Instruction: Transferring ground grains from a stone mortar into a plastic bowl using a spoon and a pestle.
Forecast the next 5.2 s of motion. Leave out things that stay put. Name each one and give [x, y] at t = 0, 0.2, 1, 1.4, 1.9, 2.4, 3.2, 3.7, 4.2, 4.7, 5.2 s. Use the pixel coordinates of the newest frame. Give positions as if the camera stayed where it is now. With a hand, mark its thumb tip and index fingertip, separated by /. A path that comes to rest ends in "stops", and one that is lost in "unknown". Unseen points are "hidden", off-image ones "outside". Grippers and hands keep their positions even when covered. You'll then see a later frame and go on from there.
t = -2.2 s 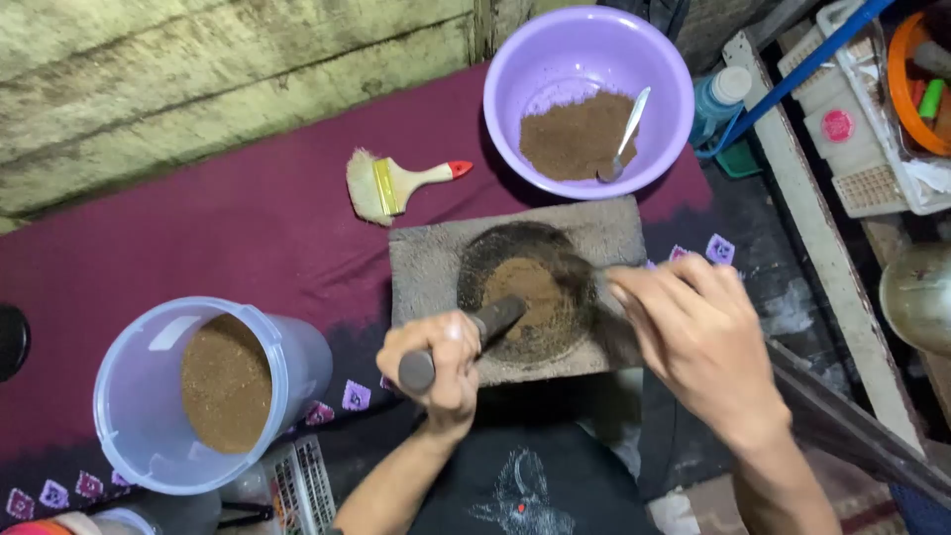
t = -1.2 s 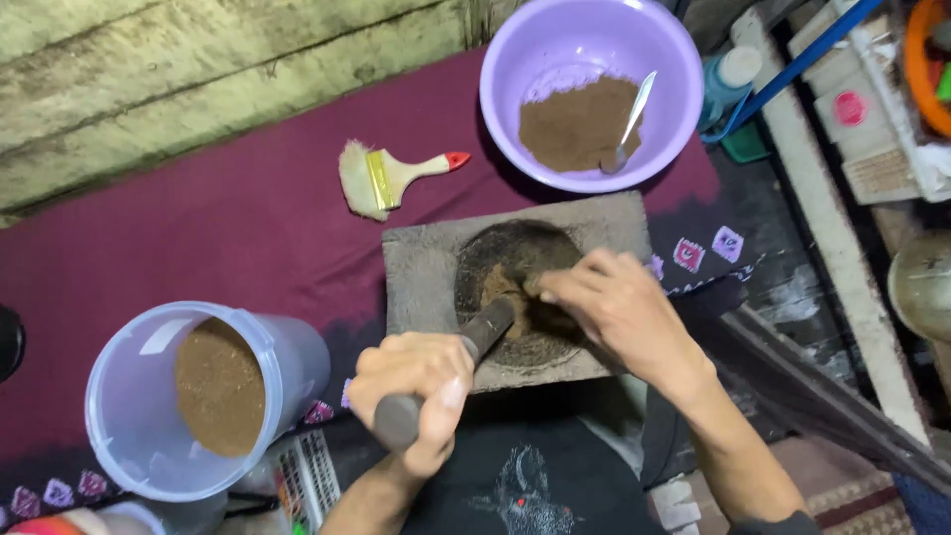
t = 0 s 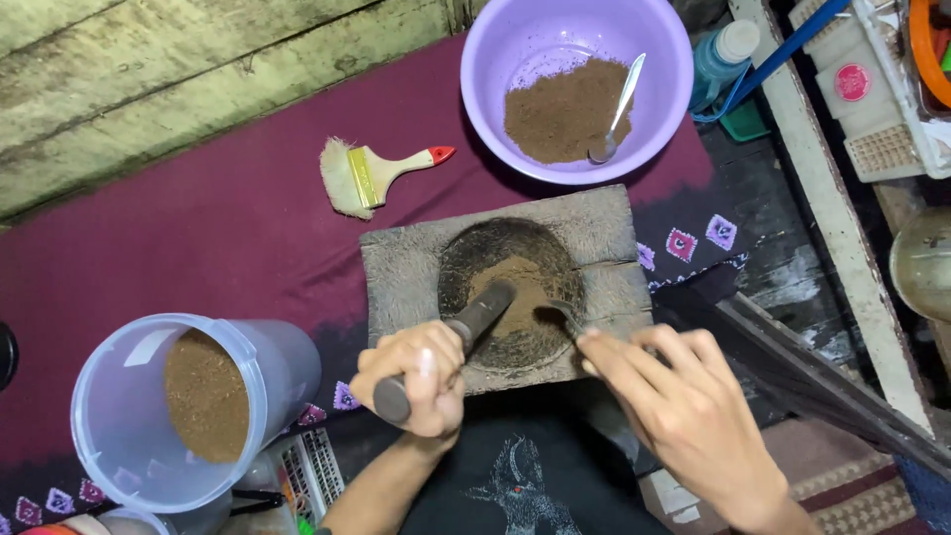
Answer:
dark cylindrical metal pestle: [453, 339] [441, 351] [460, 343] [462, 357] [449, 352] [461, 351] [470, 375] [452, 377] [449, 380] [437, 383] [455, 384]
metal spoon: [582, 336] [547, 339] [564, 359] [595, 276] [581, 362] [606, 274] [574, 286] [559, 311] [574, 280] [553, 305] [577, 296]
left hand: [441, 359]/[443, 389] [417, 365]/[416, 416] [463, 341]/[456, 387] [476, 378]/[451, 416] [441, 358]/[441, 397] [470, 367]/[453, 403] [466, 408]/[456, 436] [437, 417]/[447, 439] [457, 422]/[433, 447] [419, 433]/[414, 464] [456, 426]/[433, 458]
right hand: [606, 368]/[587, 343] [580, 358]/[537, 346] [586, 398]/[572, 364] [618, 288]/[604, 268] [626, 391]/[584, 365] [612, 290]/[602, 270] [578, 300]/[572, 282] [579, 349]/[558, 321] [573, 294]/[567, 276] [580, 328]/[548, 306] [583, 316]/[580, 299]

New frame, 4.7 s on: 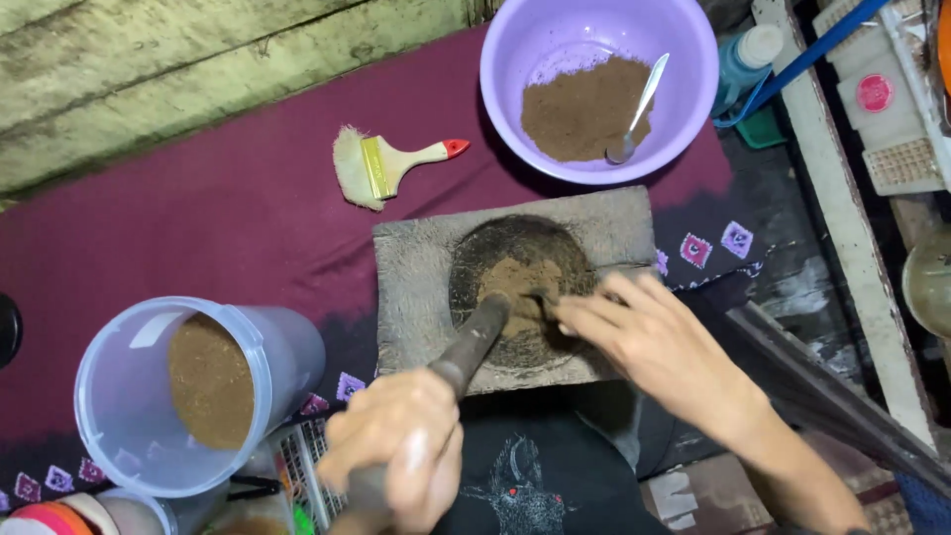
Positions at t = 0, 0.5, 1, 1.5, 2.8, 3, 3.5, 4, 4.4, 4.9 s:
dark cylindrical metal pestle: [444, 380] [463, 381] [465, 385] [466, 377] [437, 386] [443, 373] [454, 364] [447, 369] [438, 365] [440, 373]
metal spoon: [562, 308] [587, 299] [567, 295] [597, 294] [542, 273] [580, 282] [584, 285] [576, 285] [581, 284] [559, 304]
left hand: [425, 429]/[418, 461] [464, 423]/[438, 456] [451, 417]/[453, 448] [469, 415]/[447, 441] [430, 434]/[422, 454] [434, 404]/[438, 429] [444, 388]/[435, 427] [439, 403]/[435, 430] [425, 403]/[405, 439] [427, 428]/[429, 458]
right hand: [588, 332]/[557, 308] [592, 320]/[590, 302] [597, 333]/[567, 298] [603, 318]/[595, 292] [548, 292]/[539, 275] [606, 317]/[584, 282] [601, 315]/[591, 286] [577, 321]/[569, 297] [589, 302]/[583, 279] [568, 334]/[552, 305]

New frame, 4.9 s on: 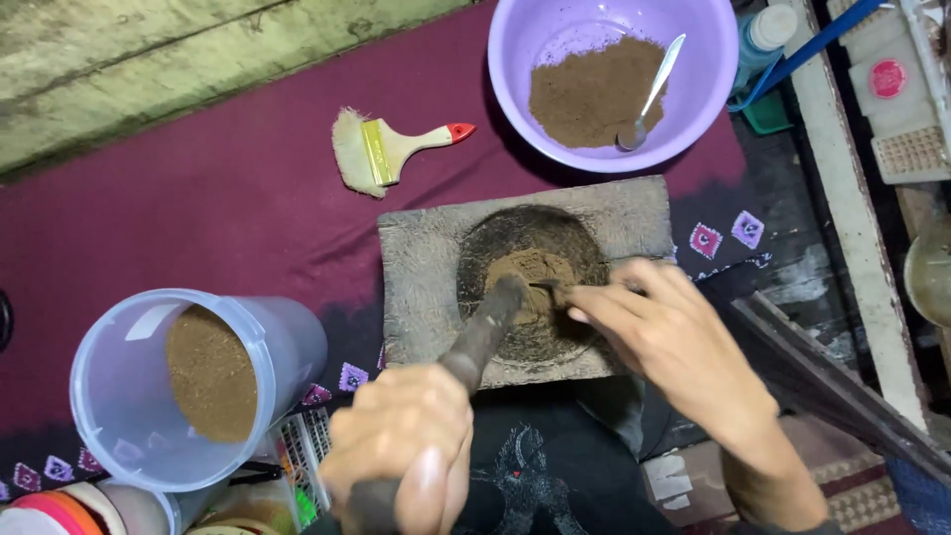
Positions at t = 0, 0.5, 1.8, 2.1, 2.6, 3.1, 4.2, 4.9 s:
dark cylindrical metal pestle: [456, 373] [467, 381] [484, 369] [477, 347] [491, 365] [482, 343] [491, 352] [518, 398]
metal spoon: [572, 294] [591, 265] [585, 259] [614, 344] [630, 258] [621, 327] [630, 337] [568, 282]
left hand: [445, 434]/[444, 461] [468, 432]/[443, 455] [491, 400]/[461, 436] [470, 365]/[456, 401] [524, 392]/[484, 425] [497, 345]/[471, 395] [517, 359]/[493, 402] [545, 428]/[508, 463]
right hand: [580, 325]/[564, 295] [598, 288]/[591, 265] [599, 269]/[589, 255] [624, 377]/[620, 352] [647, 278]/[638, 250] [625, 370]/[619, 340] [640, 375]/[626, 339] [553, 299]/[559, 284]

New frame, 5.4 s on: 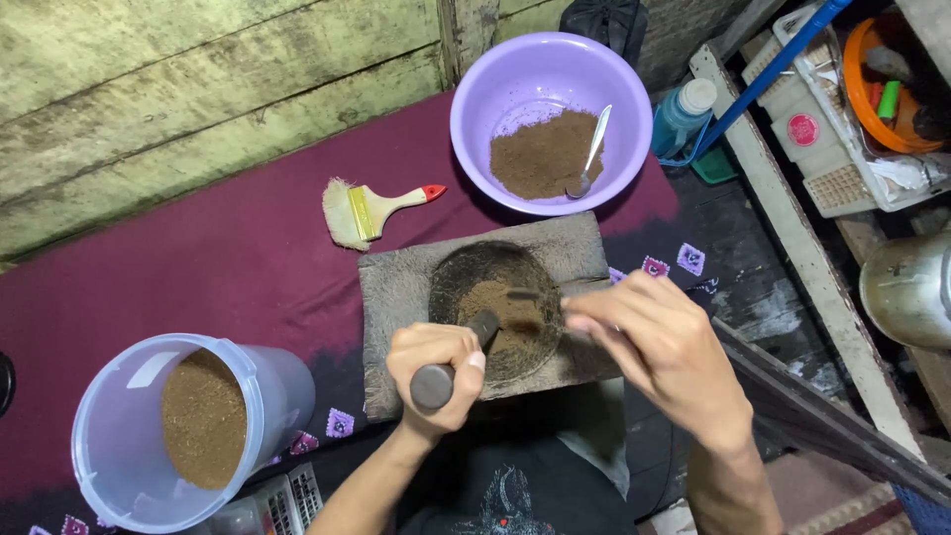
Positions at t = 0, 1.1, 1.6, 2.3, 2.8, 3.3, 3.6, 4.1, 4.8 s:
dark cylindrical metal pestle: [461, 352] [396, 354] [399, 352] [382, 375] [378, 370] stops
metal spoon: [563, 300] [537, 322] [548, 321] [551, 311] [551, 299] [515, 292] [518, 284] [513, 293] [527, 277]
left hand: [480, 351]/[458, 393] [449, 355]/[426, 323] [400, 361]/[391, 347] [372, 408]/[337, 385] [365, 397]/[352, 359] [365, 400]/[361, 357] [411, 393]/[390, 322] [394, 384]/[403, 329] [374, 382]/[403, 332]
right hand: [566, 333]/[564, 311] [533, 317]/[532, 315] [553, 307]/[548, 315] [573, 302]/[562, 305] [583, 292]/[578, 290] [530, 280]/[529, 286] [536, 274]/[534, 278] [525, 285]/[523, 286] [544, 268]/[545, 271]

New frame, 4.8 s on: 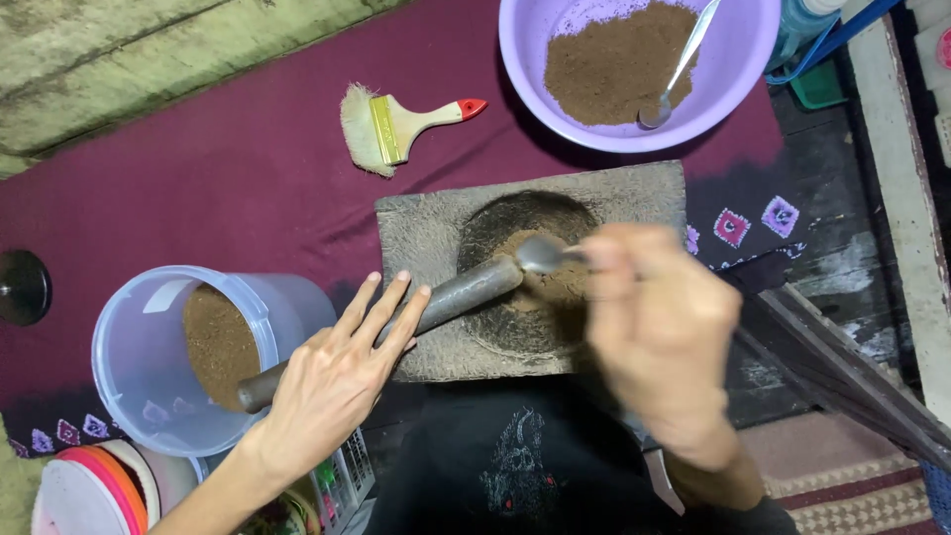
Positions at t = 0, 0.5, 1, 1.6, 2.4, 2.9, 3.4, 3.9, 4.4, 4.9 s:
metal spoon: [582, 254] [545, 262] [593, 240] [581, 263] [544, 255] [637, 230] [574, 267] [607, 250] [639, 262] [548, 257]
left hand: [387, 339]/[422, 289] [358, 342]/[434, 288] [344, 342]/[429, 284] [350, 337]/[428, 283] [362, 331]/[429, 285] [388, 332]/[427, 283] [346, 342]/[433, 286] [349, 339]/[439, 284] [341, 342]/[439, 282] [352, 341]/[439, 285]
right hand: [608, 248]/[607, 247] [563, 255]/[555, 246] [611, 228]/[604, 229] [611, 244]/[606, 242] [569, 233]/[565, 240] [652, 223]/[645, 232] [608, 247]/[606, 253] [627, 238]/[628, 240] [662, 240]/[654, 242] [567, 235]/[571, 241]

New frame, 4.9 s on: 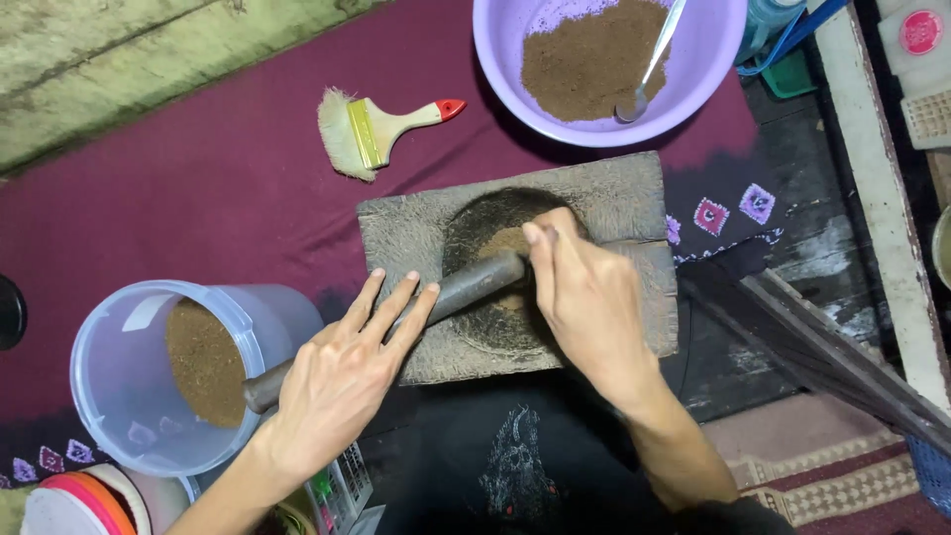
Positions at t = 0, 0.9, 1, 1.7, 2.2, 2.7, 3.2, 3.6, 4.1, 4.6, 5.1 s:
dark cylindrical metal pestle: [388, 328] [388, 336] [384, 325] [377, 308] [377, 309] [376, 307] [377, 311] [376, 311] [365, 333] [362, 324] [368, 319]
metal spoon: [535, 253] [609, 234] [604, 225] [613, 230] [581, 248] [584, 241] [582, 251] [535, 253] [636, 226] [615, 231] [577, 280]
left hand: [342, 347]/[427, 285] [409, 346]/[414, 304] [403, 337]/[412, 294] [411, 316]/[400, 267] [410, 315]/[400, 266] [409, 316]/[400, 267] [411, 316]/[401, 265] [411, 318]/[400, 264] [399, 340]/[391, 290] [393, 331]/[406, 274] [425, 313]/[412, 264]
right hand: [552, 230]/[557, 235] [658, 206]/[640, 219] [653, 193]/[636, 206] [667, 208]/[651, 218] [620, 231]/[615, 233] [605, 228]/[605, 228] [622, 233]/[618, 230] [566, 235]/[557, 233] [690, 200]/[674, 211] [668, 207]/[654, 214] [593, 272]/[595, 264]

